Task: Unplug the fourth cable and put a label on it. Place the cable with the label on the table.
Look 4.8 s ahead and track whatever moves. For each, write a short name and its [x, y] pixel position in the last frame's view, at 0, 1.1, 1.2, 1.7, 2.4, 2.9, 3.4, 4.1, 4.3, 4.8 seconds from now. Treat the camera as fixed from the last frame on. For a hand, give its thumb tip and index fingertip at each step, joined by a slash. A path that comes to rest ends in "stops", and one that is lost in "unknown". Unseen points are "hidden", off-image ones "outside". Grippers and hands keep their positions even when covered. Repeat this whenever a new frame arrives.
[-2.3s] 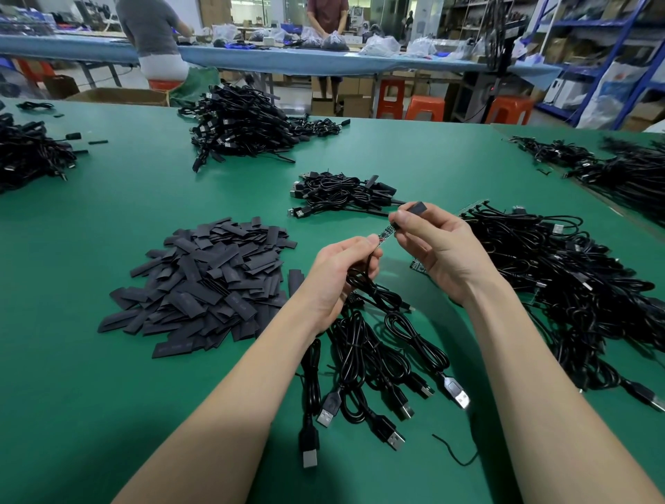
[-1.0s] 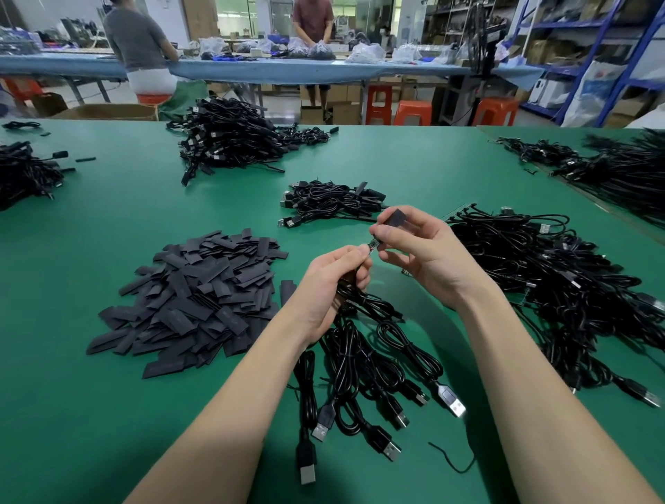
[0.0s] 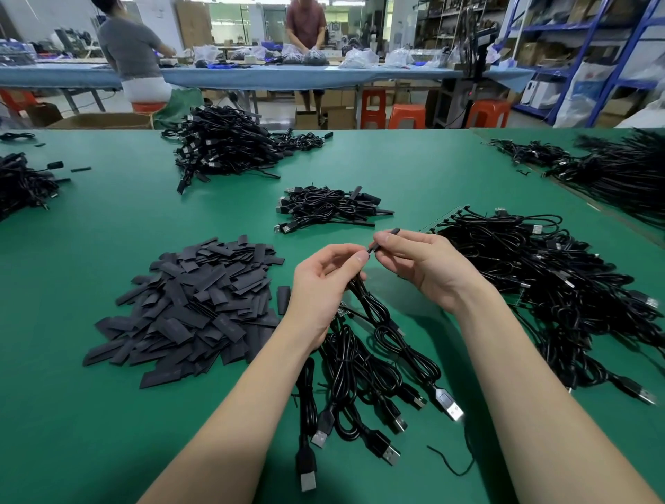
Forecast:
coiled black USB cable: [370, 303] [371, 306] [371, 306] [368, 301] [367, 301] [368, 303] [365, 297] [384, 216] [352, 200] [348, 201]
flat black label sleeve: [384, 239] [382, 244] [379, 245] [369, 236] [365, 236] [367, 235] [357, 233] [418, 202] [388, 195] [381, 211]
left hand: [365, 258]/[365, 251] [371, 267]/[370, 259] [368, 266]/[366, 258] [364, 259]/[356, 250] [361, 257]/[354, 250] [362, 262]/[357, 250] [356, 256]/[350, 248] [331, 249]/[336, 248] [335, 255]/[340, 251] [339, 253]/[349, 251]
right hand: [379, 240]/[373, 241] [374, 247]/[370, 249] [371, 249]/[366, 251] [365, 237]/[368, 215] [364, 233]/[371, 217] [363, 232]/[366, 219] [361, 240]/[368, 218] [379, 218]/[381, 216] [352, 202]/[346, 204] [318, 200]/[320, 204]

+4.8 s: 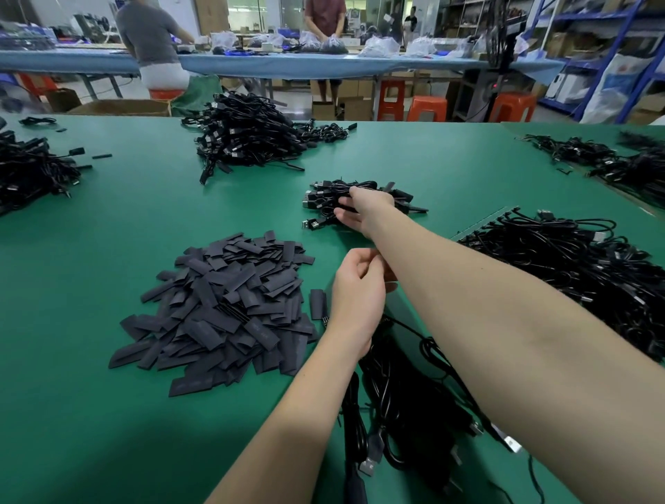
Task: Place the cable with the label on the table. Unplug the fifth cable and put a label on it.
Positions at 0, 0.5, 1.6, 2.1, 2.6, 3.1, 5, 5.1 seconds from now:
coiled black USB cable: [449, 366] [449, 366] [449, 366] [449, 366] [450, 366] [466, 365] hidden hidden
circuit board strip with attached USB cables: [394, 387] [394, 387] [394, 387] [394, 380] [395, 372] [398, 372] [399, 381] [399, 381]
flat black label sleeve: [318, 304] [318, 304] [318, 304] hidden hidden hidden [315, 290] [328, 282]
left hand: [378, 255]/[388, 253] [385, 257]/[394, 257] [360, 228]/[356, 263] [359, 239]/[350, 267] [367, 231]/[351, 284] [373, 220]/[362, 274] unknown
right hand: [350, 195]/[351, 200] [352, 185]/[358, 192] [382, 293]/[382, 296] [375, 295]/[381, 290] [372, 280]/[378, 279] [389, 275]/[387, 276] [330, 278]/[323, 271] [330, 269]/[323, 268]

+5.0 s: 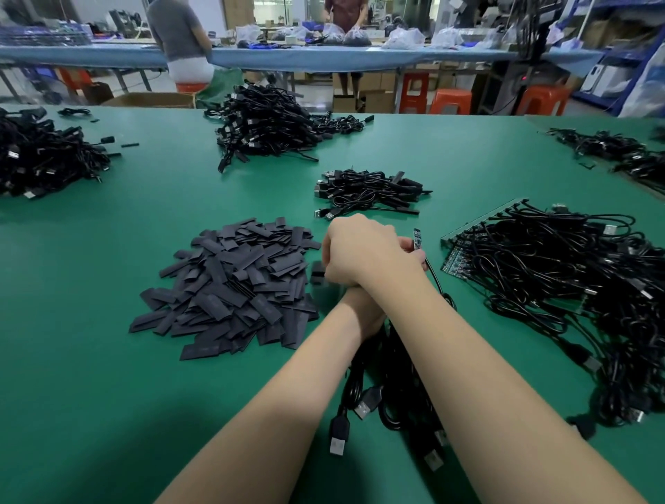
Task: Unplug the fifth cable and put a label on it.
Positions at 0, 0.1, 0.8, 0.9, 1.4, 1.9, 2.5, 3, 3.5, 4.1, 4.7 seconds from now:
flat black label sleeve: [318, 272] [331, 265] [433, 208] [430, 214] [428, 208] [435, 203] [437, 209] [429, 229] [440, 228] [444, 228] [443, 238]
right hand: [333, 262]/[327, 255] [332, 252]/[326, 251] [430, 215]/[434, 206] [429, 217]/[433, 208] [420, 214]/[423, 207] [427, 209]/[426, 200] [435, 214]/[429, 204] [428, 234]/[419, 225] [438, 228]/[424, 226] [441, 229]/[433, 229] [442, 238]/[430, 236]

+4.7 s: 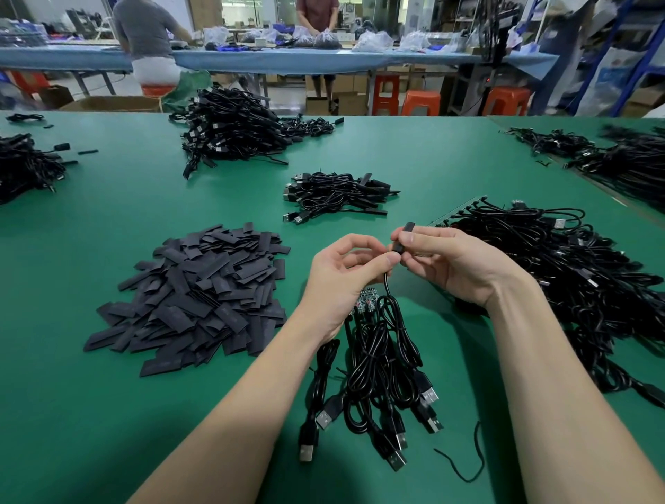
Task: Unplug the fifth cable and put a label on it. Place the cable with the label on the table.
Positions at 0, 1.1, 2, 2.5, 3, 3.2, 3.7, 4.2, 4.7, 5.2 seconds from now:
coiled black USB cable: [400, 333] [395, 320] [394, 321] [386, 313] [360, 197] [348, 177] hidden hidden hidden hidden
circuit board strip with attached USB cables: [368, 362] [368, 362] [368, 362] [368, 362] [368, 362] [368, 362] [368, 362] [368, 359] [366, 317] [368, 322]
flat black label sleeve: [403, 238] [387, 229] [384, 230] [367, 220] hidden hidden hidden hidden hidden hidden
left hand: [395, 261]/[385, 253] [386, 255]/[378, 243] [386, 254]/[378, 246] [368, 242]/[359, 238] [336, 228]/[345, 241] [332, 228]/[346, 242] [332, 230]/[344, 245] [322, 218]/[331, 250] [365, 241]/[353, 237] [372, 249]/[373, 237]
right hand: [402, 238]/[391, 236] [390, 222]/[380, 206] [383, 223]/[379, 210] [371, 293]/[371, 290] [366, 185]/[365, 188] [347, 170]/[346, 172] [351, 218]/[349, 221] [361, 314]/[365, 292] [370, 256]/[373, 237] [378, 249]/[382, 243]

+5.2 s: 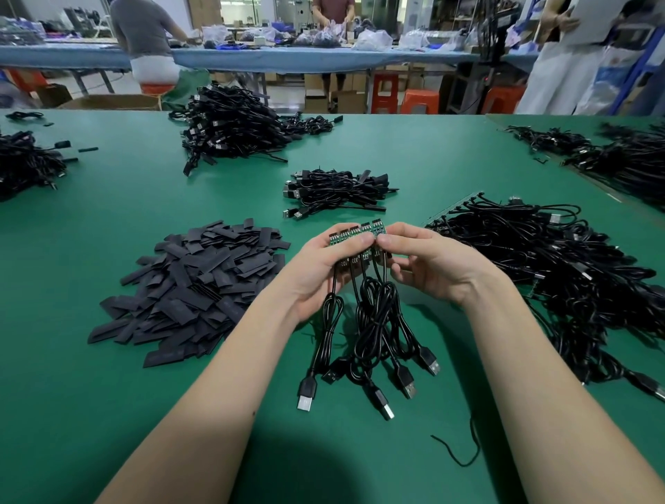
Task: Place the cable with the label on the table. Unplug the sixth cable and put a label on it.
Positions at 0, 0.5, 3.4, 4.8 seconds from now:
coiled black USB cable: [390, 307] [383, 310] [372, 300] [370, 307]
circuit board strip with attached USB cables: [367, 313] [361, 316] [358, 317] [362, 326]
flat black label sleeve: hidden hidden [328, 201] [391, 212]
left hand: [372, 242]/[372, 231] [366, 241]/[376, 236] [364, 251]/[365, 244] [364, 248]/[378, 236]
right hand: [377, 242]/[381, 236] [376, 245]/[359, 238] [324, 204]/[341, 223] [388, 207]/[381, 208]

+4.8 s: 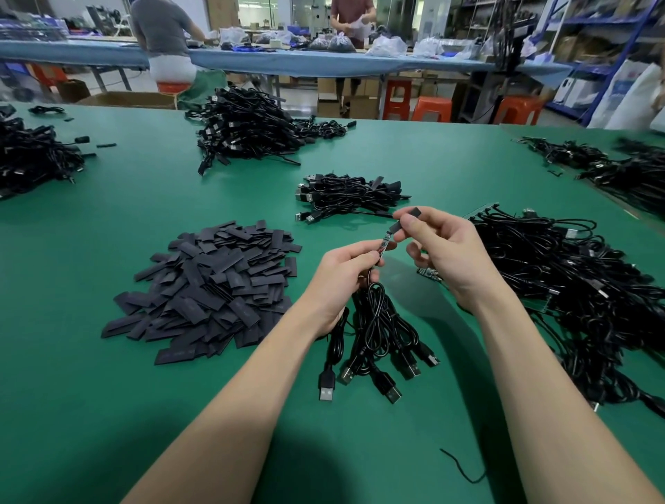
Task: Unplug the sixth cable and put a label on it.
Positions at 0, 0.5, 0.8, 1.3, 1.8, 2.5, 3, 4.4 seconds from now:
flat black label sleeve: [405, 220] [403, 223] [410, 220] [406, 222] [405, 225] [392, 248] [408, 238] [394, 238]
left hand: [376, 255]/[391, 243] [375, 256]/[390, 246] [374, 256]/[392, 245] [375, 255]/[392, 246] [376, 256]/[395, 248] [374, 262]/[377, 245] [393, 262]/[387, 251] [390, 261]/[382, 255]
right hand: [403, 215]/[396, 216] [402, 220]/[393, 220] [408, 217]/[400, 216] [405, 221]/[399, 217] [404, 224]/[398, 221] [396, 250]/[384, 245] [410, 234]/[397, 237] [395, 238]/[387, 220]

